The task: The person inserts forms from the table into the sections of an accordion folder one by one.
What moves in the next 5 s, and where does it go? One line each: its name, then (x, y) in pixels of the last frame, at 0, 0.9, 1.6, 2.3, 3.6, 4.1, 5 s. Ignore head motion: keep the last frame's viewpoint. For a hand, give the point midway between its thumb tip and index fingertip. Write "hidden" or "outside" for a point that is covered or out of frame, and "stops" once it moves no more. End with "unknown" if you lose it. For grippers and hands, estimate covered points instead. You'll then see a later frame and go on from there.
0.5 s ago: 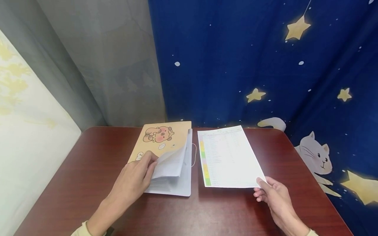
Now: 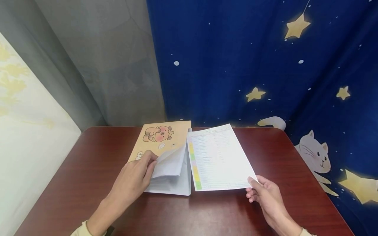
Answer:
white printed form with colored edge: (219, 158) (205, 150) (194, 149) (185, 153) (176, 161) (172, 163) (170, 163)
right hand: (244, 179) (228, 171) (214, 168) (198, 169) (180, 168) (175, 170) (168, 174)

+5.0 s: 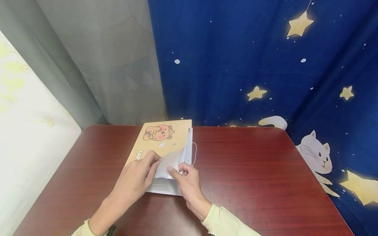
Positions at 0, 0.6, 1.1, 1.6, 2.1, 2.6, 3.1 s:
left hand: (155, 162) (156, 164) (153, 163) (153, 165) (160, 173) (165, 182) (168, 189)
right hand: (168, 173) (168, 173) (174, 168) (188, 173) (194, 179) (197, 181) (197, 182)

